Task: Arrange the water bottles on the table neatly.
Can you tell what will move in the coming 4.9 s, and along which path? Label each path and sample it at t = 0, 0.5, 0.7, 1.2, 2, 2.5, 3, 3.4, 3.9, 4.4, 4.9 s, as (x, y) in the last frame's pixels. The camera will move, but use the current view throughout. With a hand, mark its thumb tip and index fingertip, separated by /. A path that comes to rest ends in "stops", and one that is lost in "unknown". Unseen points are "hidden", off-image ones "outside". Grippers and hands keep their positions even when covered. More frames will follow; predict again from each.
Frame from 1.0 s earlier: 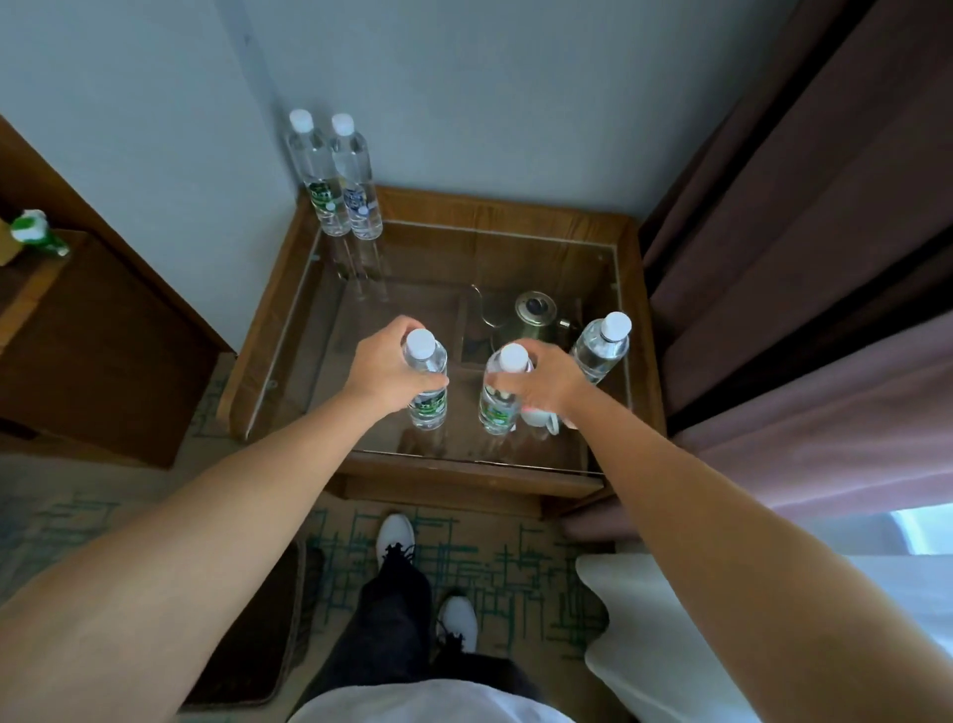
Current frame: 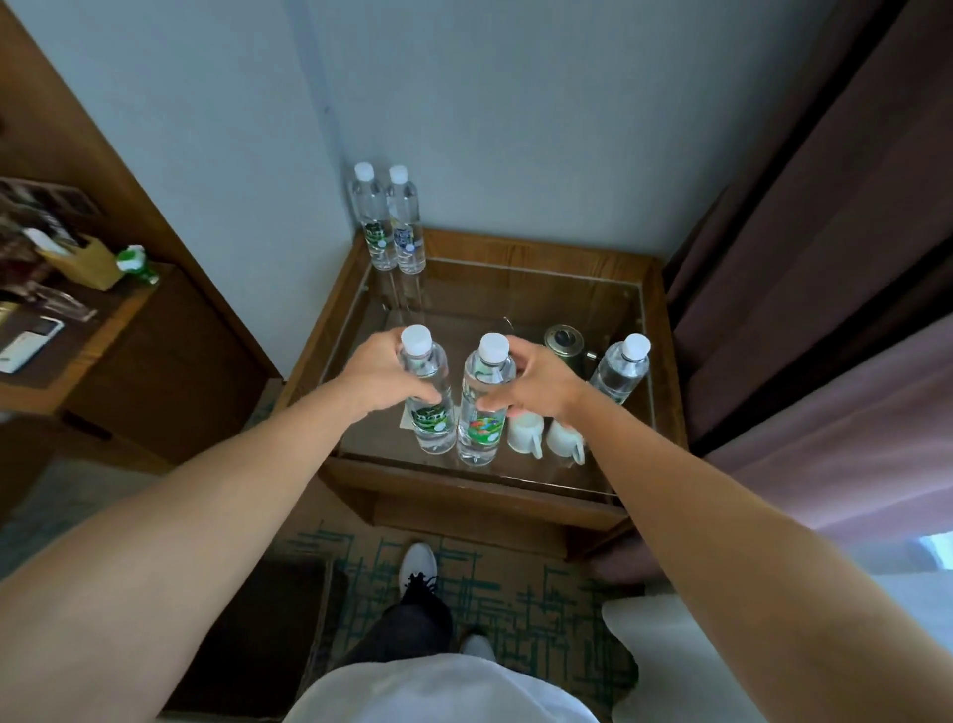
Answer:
clear water bottle with dark green label: (427, 394) (405, 348) (394, 323) (363, 266) (361, 238) (366, 239) (369, 239) (368, 239) (365, 237) (363, 227) (363, 227)
clear water bottle with green and orange label: (484, 402) (455, 358) (444, 331) (403, 280) (395, 254) (399, 244) (401, 247) (401, 246) (394, 239) stops
left hand: (442, 404)/(430, 355) (417, 360)/(415, 309) (403, 327)/(401, 279) (355, 267)/(361, 230) (353, 233)/(357, 199) (358, 233)/(354, 203) (361, 231)/(353, 198) (363, 234)/(357, 200) (361, 220)/(353, 198) (385, 237)/(378, 235) (502, 335)/(495, 336)
right hand: (484, 408)/(479, 356) (452, 362)/(444, 316) (436, 329)/(430, 284) (384, 269)/(389, 232) (376, 242)/(391, 213) (381, 231)/(392, 201) (380, 231)/(405, 211) (377, 229)/(404, 211) (375, 211)/(395, 212) (402, 232)/(414, 235) (523, 348)/(532, 350)

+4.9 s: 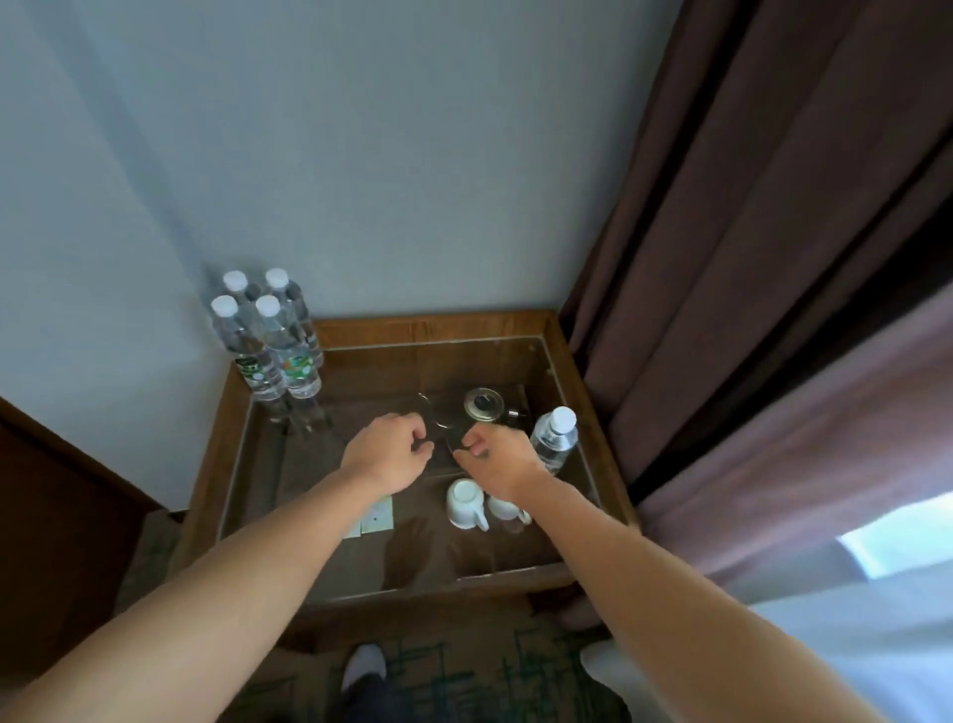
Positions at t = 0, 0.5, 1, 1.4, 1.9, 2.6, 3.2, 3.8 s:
clear water bottle with dark green label: (549, 444) (550, 449) (531, 446) (404, 429) (301, 375) (243, 371) (234, 372) (234, 377)
left hand: (432, 440)/(424, 441) (441, 521)/(413, 496) (423, 527)/(382, 493) (388, 501)/(343, 476) (384, 501)/(338, 472) (380, 498)/(341, 473) (379, 503)/(348, 490) (378, 503)/(341, 472)
right hand: (458, 451)/(466, 448) (540, 482)/(570, 445) (516, 462)/(536, 421) (388, 438)/(407, 404) (288, 390)/(307, 356) (229, 385)/(249, 347) (219, 386)/(252, 356) (262, 401)/(286, 385)

